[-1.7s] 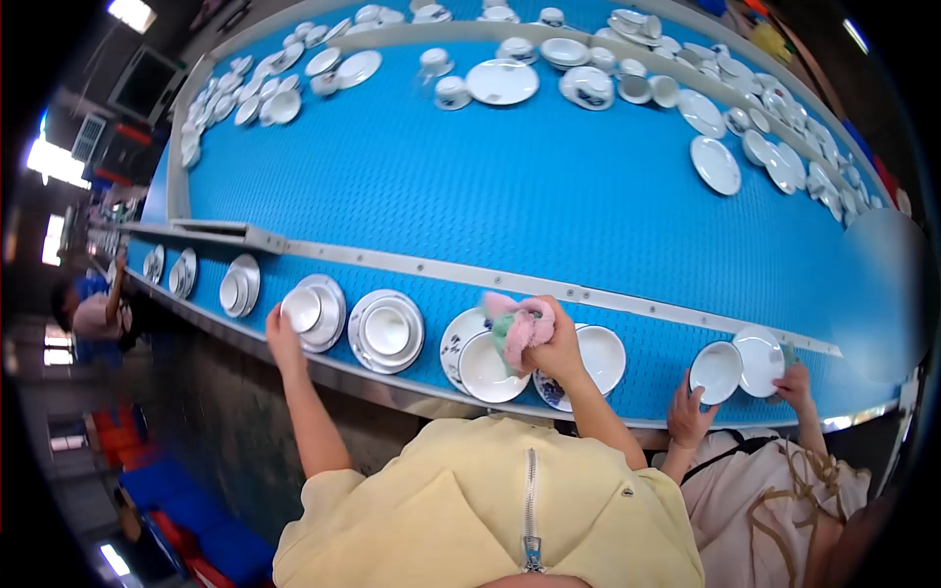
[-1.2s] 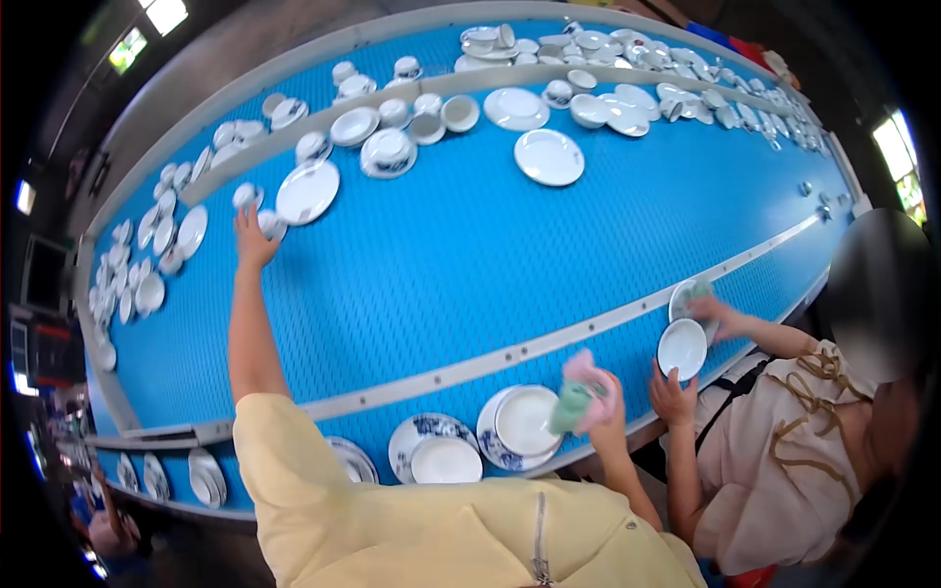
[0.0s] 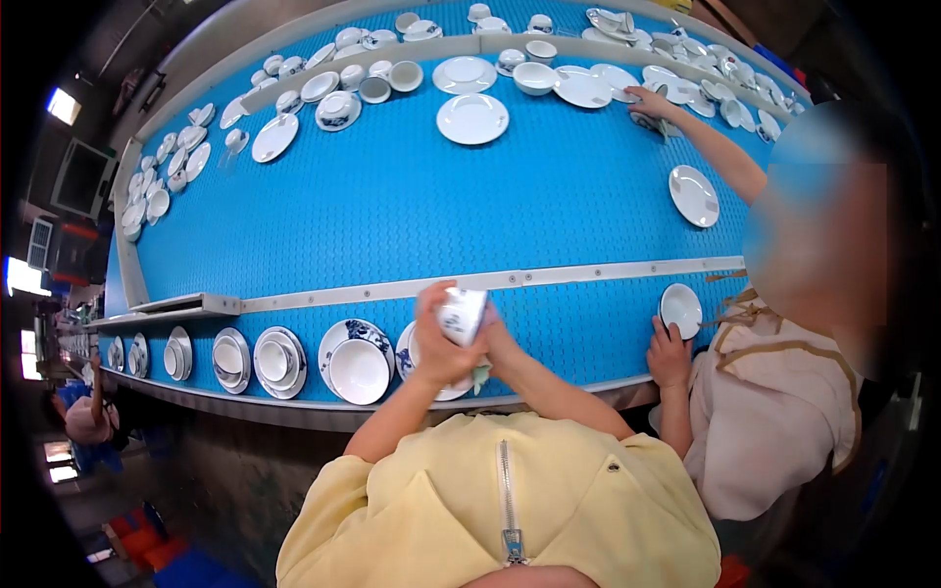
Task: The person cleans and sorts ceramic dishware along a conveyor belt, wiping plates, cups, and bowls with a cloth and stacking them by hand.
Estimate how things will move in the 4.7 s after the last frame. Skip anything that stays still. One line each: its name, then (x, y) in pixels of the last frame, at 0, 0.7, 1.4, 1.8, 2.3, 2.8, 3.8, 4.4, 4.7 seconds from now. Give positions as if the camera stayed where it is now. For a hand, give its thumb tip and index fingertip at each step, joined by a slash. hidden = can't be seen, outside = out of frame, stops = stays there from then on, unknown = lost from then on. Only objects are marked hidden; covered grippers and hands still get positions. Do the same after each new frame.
pink and green cloth: (481, 367) (646, 318) (716, 325) (722, 321) (722, 337) (744, 347) (782, 308) (773, 289) (813, 288)
small white patterned cup: (462, 315) (492, 343) stops
blue floral plate with white bowl: (426, 360) (467, 351) (617, 334) (650, 334) (675, 321) stops
dark-rimmed patterned cup: (541, 51) (541, 51) (541, 51) (541, 51) (541, 51) (520, 55) (777, 306) (772, 298) (803, 287)
small white floral cup: (510, 60) (510, 60) (510, 60) (510, 60) (506, 56) (610, 113) (770, 269) (701, 315) (729, 318)
left hand: (478, 324)/(446, 295) (473, 343)/(453, 313) (646, 327)/(620, 314) (683, 308)/(661, 305) (526, 62)/(509, 44) (507, 71)/(507, 65) (798, 283)/(801, 270) (764, 314)/(746, 293) (813, 285)/(794, 269)
right hand: (454, 304)/(445, 299) (643, 310)/(648, 296) (714, 328)/(724, 314) (721, 322)/(731, 310) (751, 323)/(759, 306) (803, 298)/(798, 280) (785, 291)/(782, 288) (773, 291)/(769, 273) (811, 291)/(815, 276)

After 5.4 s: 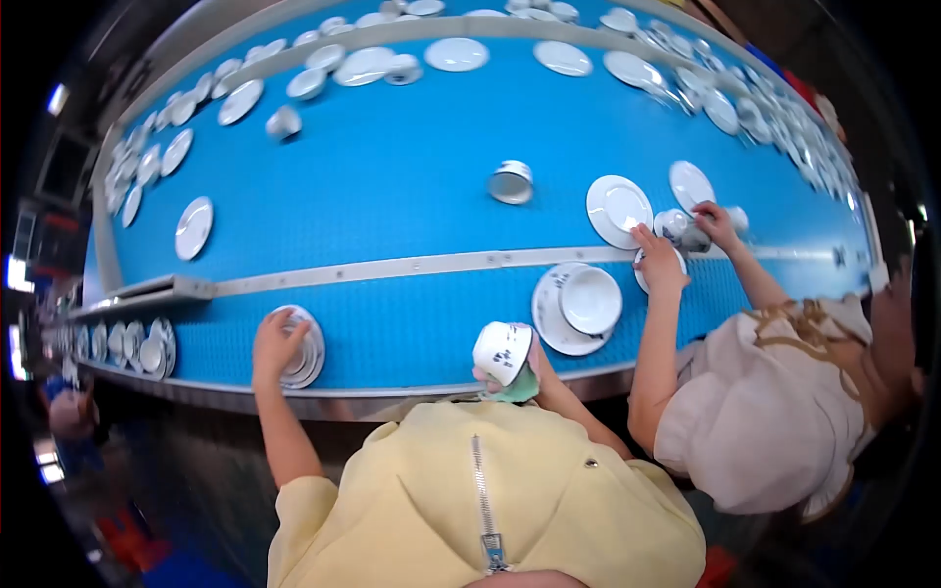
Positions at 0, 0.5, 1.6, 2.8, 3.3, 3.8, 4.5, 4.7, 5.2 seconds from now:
pink and green cloth: (518, 384) (642, 329) (706, 345) (762, 325) (750, 258) (778, 251) (829, 265) (820, 311) (821, 297)
small white floral cup: (501, 351) (707, 310) stops
white cup with blue motif: hidden (733, 221) (733, 221) (733, 221) (694, 210) (742, 246) (786, 286) (783, 288) (757, 288)
white cup with blue flowers: hidden (739, 193) (739, 193) (739, 193) (739, 193) (739, 193) (739, 193) (739, 193) (707, 171)
clear drinking glass: hidden hidden hidden (760, 244) (749, 226) (752, 195) stops
left hand: (306, 325)/(291, 315) (439, 350)/(428, 323) (513, 364)/(504, 355) (721, 265)/(711, 254) (716, 221)/(727, 207) (777, 232)/(769, 234) (836, 292)/(842, 268) (839, 294)/(842, 264) (707, 183)/(703, 157)
right hand: (520, 324)/(493, 336) (640, 319)/(650, 303) (705, 344)/(715, 333) (762, 326)/(766, 316) (750, 243)/(750, 219) (779, 243)/(780, 228) (828, 271)/(825, 261) (816, 279)/(812, 272) (821, 289)/(821, 283)

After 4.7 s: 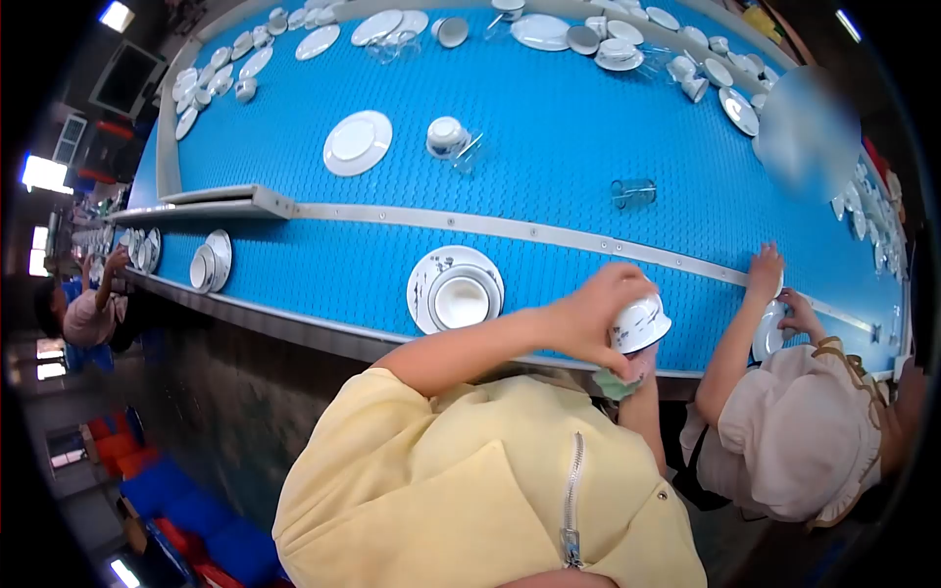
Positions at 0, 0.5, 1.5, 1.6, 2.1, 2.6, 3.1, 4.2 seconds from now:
pink and green cloth: (620, 376) (661, 355) (773, 369) (768, 365) (771, 359) (799, 366) (803, 358) (823, 352)
white cup with blue motif: (638, 323) (722, 343) stops
white cup with blue flowers: (447, 138) (430, 124) (802, 338) (806, 341) (774, 338) (802, 354) (803, 355) (825, 351)
clear drinking glass: (634, 193) (634, 193) (634, 193) (634, 193) (698, 226) (713, 162) stops
left hand: (626, 356)/(649, 285) (437, 139)/(431, 107) (791, 348)/(793, 315) (794, 348)/(796, 318) (713, 264)/(712, 239) (723, 206)/(717, 189) (768, 328)/(761, 307) (798, 189)/(799, 166)
right hand: (627, 313)/(625, 297) (671, 341)/(675, 331) (782, 324)/(774, 315) (780, 329)/(773, 318) (766, 349)/(762, 342) (794, 363)/(800, 353) (801, 355)/(803, 352) (818, 357)/(824, 350)

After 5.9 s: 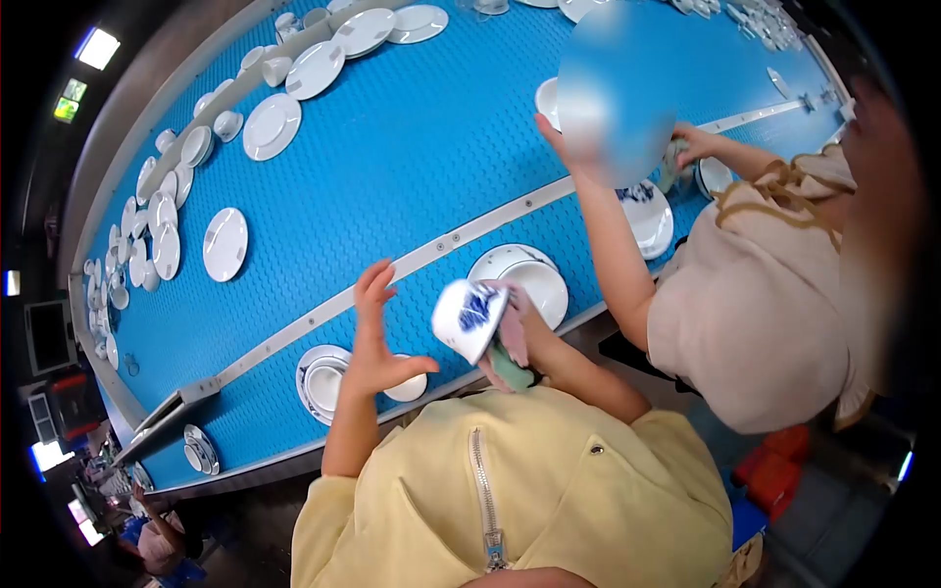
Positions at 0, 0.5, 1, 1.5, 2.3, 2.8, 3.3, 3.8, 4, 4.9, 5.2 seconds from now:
pink and green cloth: (509, 345) (589, 279) (644, 265) (670, 240) (716, 197) (739, 175) (747, 171) (767, 161) (768, 158) (780, 145) (792, 142)
white cup with blue flowers: (406, 381) (438, 338) (609, 254) (615, 229) (661, 221) (673, 199) stops
cup with bold blue pattern: (470, 318) (528, 273) stops
blue patterned plate with bowl: hidden (634, 218) (634, 218) (634, 218) (634, 218) (634, 218) (639, 210) (674, 190) (685, 184) (716, 167) (716, 167)
left hand: (443, 367)/(390, 269) (464, 347)/(426, 304) (647, 241)/(632, 211) (688, 186)/(672, 161) (621, 187)/(593, 166) (700, 195)/(688, 171) (703, 161)/(699, 153) (719, 151)/(717, 147) (722, 147)/(723, 145) (725, 136)/(725, 137) (730, 126)/(728, 127)
right hand: (482, 302)/(481, 291) (583, 265)/(581, 244) (625, 230)/(627, 220) (658, 236)/(649, 221) (719, 184)/(718, 179) (736, 173)/(744, 167) (747, 168)/(750, 165) (764, 155)/(766, 150) (766, 152)/(768, 147) (779, 142)/(780, 137) (790, 140)/(791, 134)

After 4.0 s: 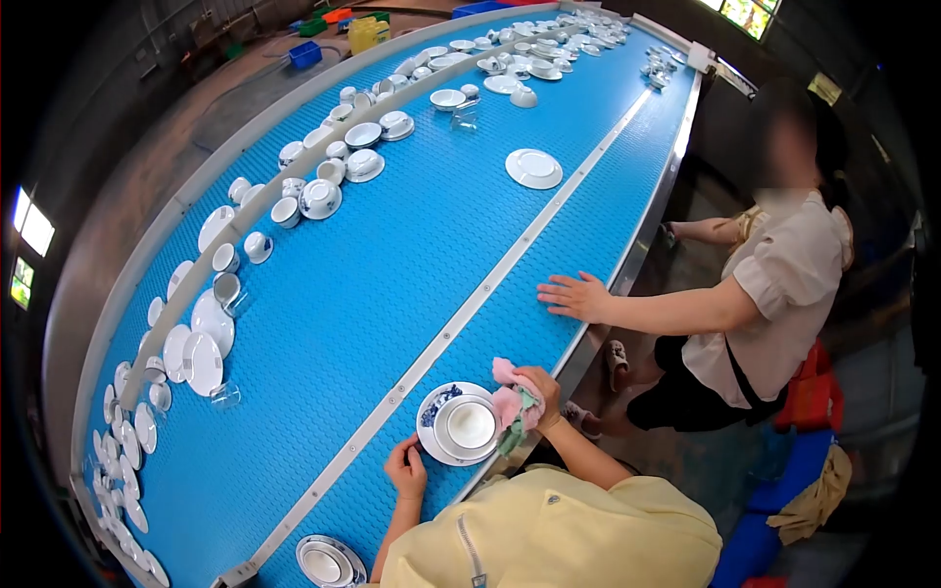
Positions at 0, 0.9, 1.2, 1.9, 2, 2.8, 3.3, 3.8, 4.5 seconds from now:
pink and green cloth: (516, 403) (572, 312) (600, 285) (626, 230) (627, 226) (635, 211) (639, 198) (648, 187) (662, 182)
blue patterned plate with bowl: (459, 422) (481, 397) (481, 397) (547, 320) (559, 306) (587, 260) (590, 260) (580, 263) (592, 247)
left hand: (410, 446)/(414, 438) (432, 397)/(437, 395) (442, 367)/(442, 367) (535, 283)/(529, 285) (547, 270)/(543, 273) (576, 242)/(572, 244) (587, 235)/(582, 238) (592, 225)/(589, 226) (495, 146)/(471, 132)
right hand: (515, 388)/(515, 377) (571, 305)/(573, 288) (597, 280)/(598, 261) (623, 232)/(620, 215) (624, 227)/(621, 211) (614, 202)/(611, 187) (631, 202)/(629, 183) (645, 189)/(645, 174) (663, 193)/(662, 173)

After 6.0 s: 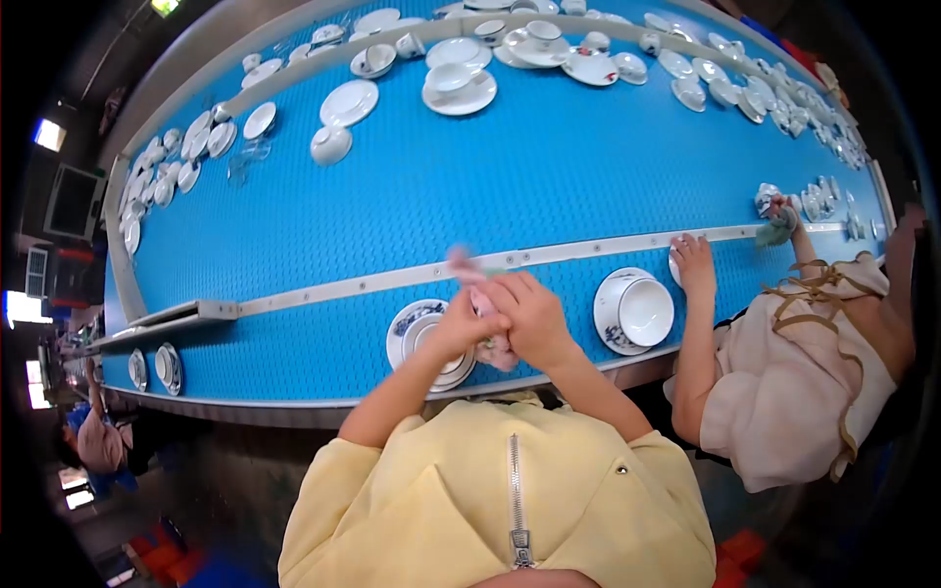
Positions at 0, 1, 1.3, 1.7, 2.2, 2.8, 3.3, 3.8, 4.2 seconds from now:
pink and green cloth: (487, 313) (709, 285) (771, 285) (733, 287) (763, 309) (771, 297) (767, 277) (783, 275) (811, 266)
blue-rimmed patterned cup: (481, 301) (574, 302) (581, 304) (641, 285) (695, 267) (679, 294) stops
blue-rimmed patterned cup: (767, 198) (767, 198) (767, 198) (767, 198) (767, 198) (767, 198) (757, 197) (769, 231) (803, 248)
left hand: (503, 316)/(490, 278) (602, 271)/(597, 261) (619, 269)/(618, 262) (742, 292)/(709, 252) (778, 250)/(774, 227) (746, 254)/(744, 234) (757, 214)/(755, 192) (767, 228)/(758, 224) (797, 234)/(796, 245)
right hand: (498, 305)/(497, 279) (707, 272)/(700, 247) (768, 253)/(771, 252) (727, 280)/(726, 259) (757, 294)/(751, 291) (769, 298)/(773, 287) (791, 236)/(786, 229) (802, 253)/(797, 246) (810, 267)/(812, 259)

